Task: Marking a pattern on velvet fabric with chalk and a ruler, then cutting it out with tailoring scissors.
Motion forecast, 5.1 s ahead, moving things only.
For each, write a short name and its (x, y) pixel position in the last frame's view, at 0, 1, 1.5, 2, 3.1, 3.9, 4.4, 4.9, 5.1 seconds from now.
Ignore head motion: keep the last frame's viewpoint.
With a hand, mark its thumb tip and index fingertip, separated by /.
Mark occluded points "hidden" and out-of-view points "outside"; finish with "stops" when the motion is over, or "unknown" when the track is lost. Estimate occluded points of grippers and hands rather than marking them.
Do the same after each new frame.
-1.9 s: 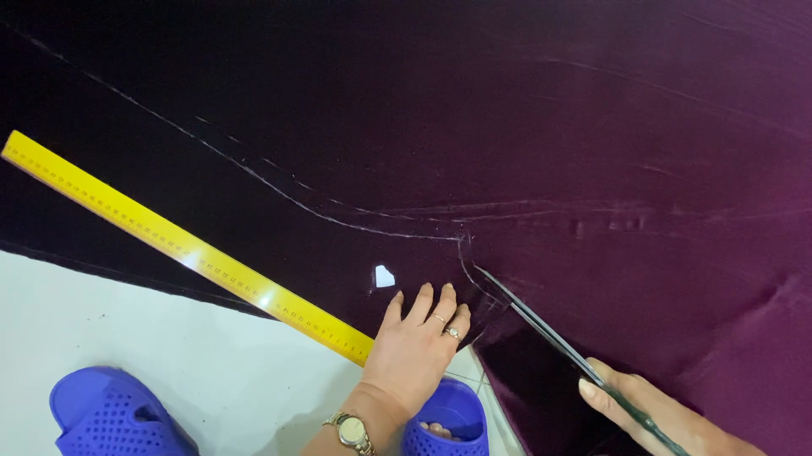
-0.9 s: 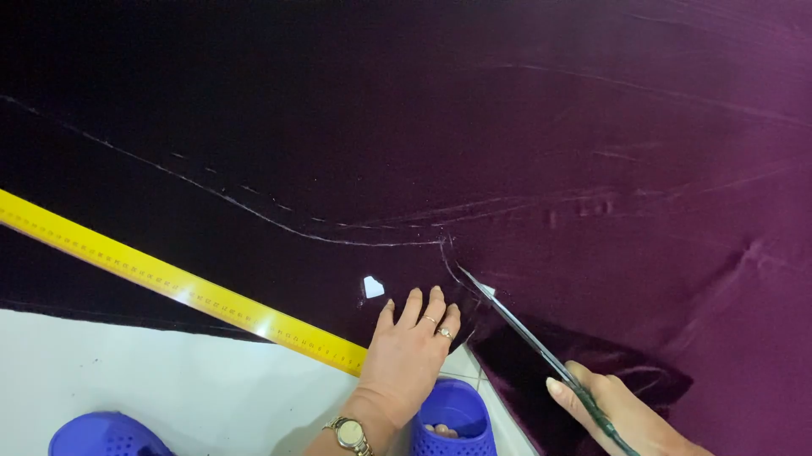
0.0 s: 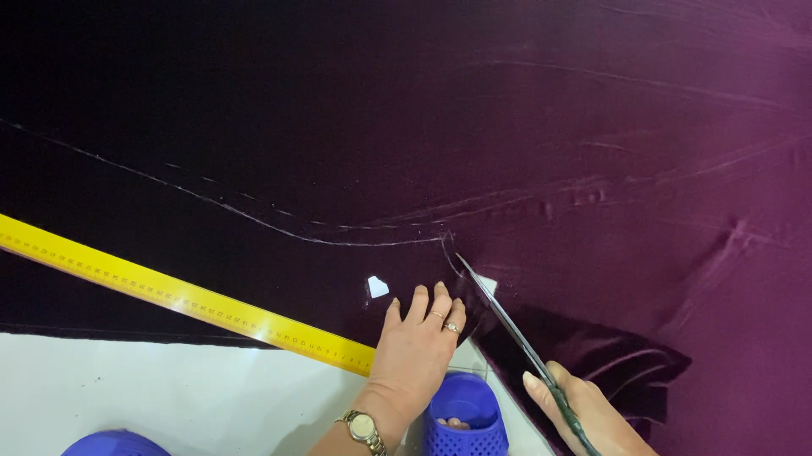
green-handled tailoring scissors: (539, 367) (529, 375) (520, 379) (503, 368) (494, 355) (579, 250) (579, 235) (583, 231) (583, 229)
left hand: (440, 340)/(459, 301) (440, 339)/(456, 301) (440, 340)/(456, 303) (441, 337)/(453, 304) (441, 336)/(453, 306) (452, 328)/(460, 287) (445, 335)/(461, 294) stops
right hand: (524, 379)/(547, 406) (508, 381)/(492, 399) (497, 380)/(506, 410) (479, 367)/(487, 397) (473, 353)/(490, 391) (629, 228)/(625, 265) (596, 253)/(600, 275) (593, 250)/(600, 270) (588, 248)/(604, 262)

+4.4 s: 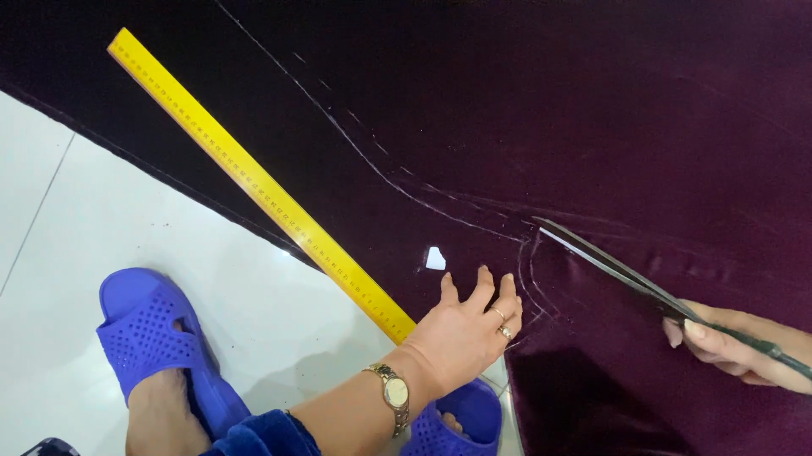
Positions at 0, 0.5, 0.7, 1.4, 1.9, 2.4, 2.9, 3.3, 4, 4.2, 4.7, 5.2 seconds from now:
green-handled tailoring scissors: (672, 304) (683, 302) (686, 300) (678, 280) (681, 282) (645, 272) (639, 271) (623, 272) (605, 264) (610, 271) (586, 266) (578, 272)
left hand: (483, 335)/(518, 304) (489, 335)/(520, 301) (486, 336)/(519, 300) (489, 335)/(519, 301) (484, 335)/(520, 301) (485, 335)/(520, 300) (486, 334)/(520, 300) (483, 336)/(520, 299) (487, 333)/(519, 301) (486, 325)/(514, 293) (368, 275)/(354, 217) (372, 276)/(357, 215)
right hand: (684, 332)/(674, 355) (687, 327)/(680, 351) (684, 323)/(693, 346) (667, 300)/(694, 316) (664, 300)/(701, 317) (626, 288)/(663, 304) (623, 289)/(666, 303) (602, 286)/(638, 300) (588, 282)/(629, 295) (593, 294)/(613, 301) (563, 278)/(590, 294) (561, 287)/(585, 306)

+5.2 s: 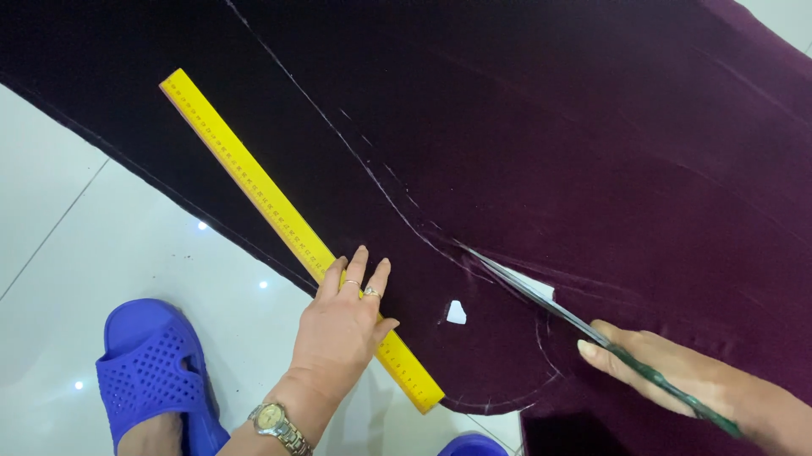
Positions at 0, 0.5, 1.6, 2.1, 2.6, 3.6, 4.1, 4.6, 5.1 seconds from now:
green-handled tailoring scissors: (595, 334) (562, 321) (523, 301) (510, 288) (477, 264) (447, 232) (425, 201) (420, 202) (530, 248)
left hand: (394, 323)/(384, 262) (394, 322)/(385, 262) (312, 259)/(271, 212) (326, 250)/(288, 199) (322, 255)/(281, 203) (324, 259)/(282, 204) (327, 258)/(285, 204) (327, 260)/(285, 205) (321, 262)/(285, 210)
right hand: (579, 349)/(601, 369) (540, 329)/(560, 349) (506, 312)/(533, 331) (502, 307)/(510, 289) (463, 277)/(456, 270) (452, 288)/(435, 238) (411, 223)/(417, 234) (399, 216)/(419, 239) unknown

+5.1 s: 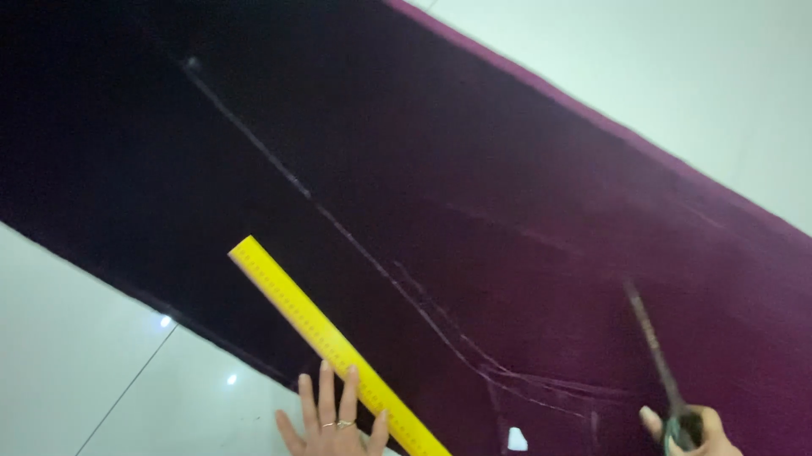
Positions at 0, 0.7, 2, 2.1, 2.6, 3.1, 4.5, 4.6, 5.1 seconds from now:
green-handled tailoring scissors: (589, 375) (693, 389) stops
long yellow ruler: (357, 371) (369, 379) (256, 249) (269, 247) (220, 217) (227, 237) (101, 171) (97, 173) (99, 179)
white tailor's chalk: (516, 440) (516, 440) outside outside (338, 171) (273, 185) (248, 73) (228, 67) (200, 61)
left hand: (384, 412)/(350, 367) (404, 412)/(401, 385) (294, 230)/(292, 219) (286, 227)/(288, 211) (188, 180)/(226, 164) (193, 221)/(212, 203) (88, 132)/(100, 127) (85, 132)/(96, 130) (88, 135)/(102, 118)

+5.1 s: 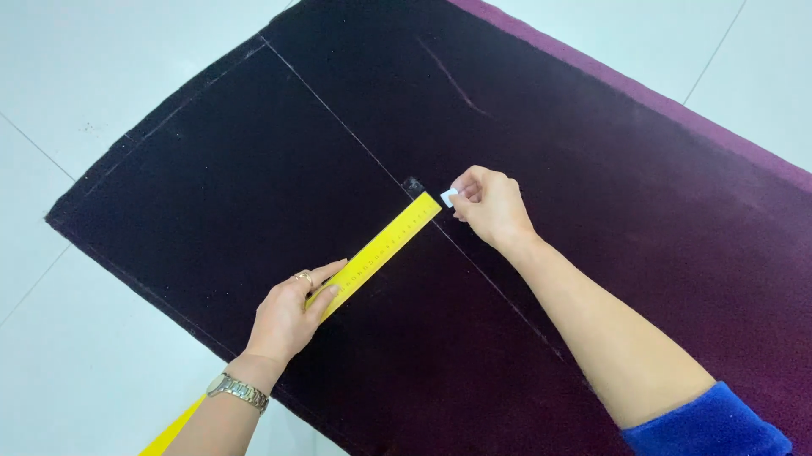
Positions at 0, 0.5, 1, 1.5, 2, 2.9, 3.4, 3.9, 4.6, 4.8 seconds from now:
long yellow ruler: (298, 319) (297, 319) (228, 277) (369, 224) (586, 252) (528, 258) (589, 332) (590, 332) (497, 252) (452, 223)
white tailor's chalk: (449, 198) (440, 198) (460, 397) (544, 431) (803, 422) (712, 417) outside outside (681, 393) (642, 353)
left hand: (334, 289)/(342, 264) (334, 290)/(343, 266) (222, 217)/(220, 210) (218, 101)/(220, 90) (398, 108)/(392, 104) (373, 130)/(368, 129) (434, 174)/(431, 174) (440, 176)/(438, 177) (335, 136)/(329, 135) (283, 118)/(277, 118)
right hand: (455, 203)/(453, 192) (445, 205)/(444, 194) (468, 395)/(470, 386) (548, 440)/(552, 443) (808, 430)/(808, 427) (712, 419)/(709, 420) outside outside (684, 401)/(692, 406) (645, 359)/(647, 365)

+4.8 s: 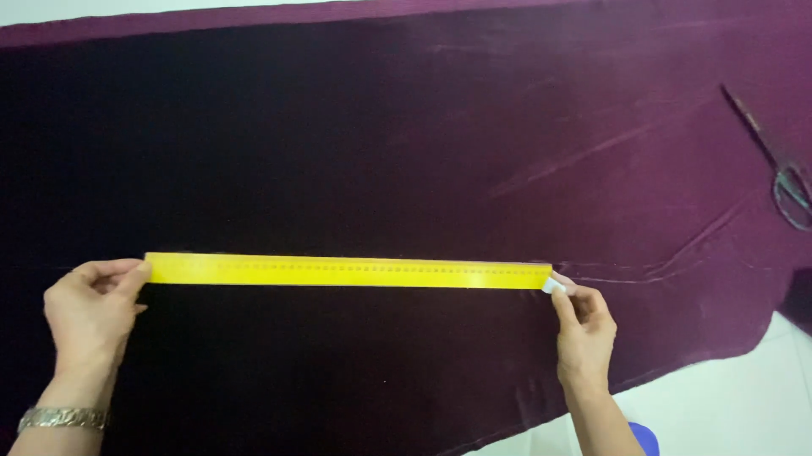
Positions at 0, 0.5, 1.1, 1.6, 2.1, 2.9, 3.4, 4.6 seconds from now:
long yellow ruler: (351, 271) (346, 272) (476, 290) (396, 281) (432, 283) (387, 259) (336, 254) (449, 284)
white tailor's chalk: (553, 286) (551, 278) (427, 237) (300, 222) (386, 248) (417, 246) (505, 247) (635, 318)
left hand: (150, 265)/(144, 267) (145, 272)/(138, 276) (382, 308)/(373, 267) (379, 328)/(381, 271) (383, 321)/(382, 267) (425, 335)/(435, 283) (398, 325)/(421, 265) (228, 231)/(243, 233)
right hand: (558, 290)/(560, 294) (555, 284)/(559, 288) (431, 246)/(430, 227) (306, 225)/(298, 215) (395, 250)/(395, 245) (431, 251)/(421, 244) (510, 244)/(505, 243) (634, 341)/(619, 323)

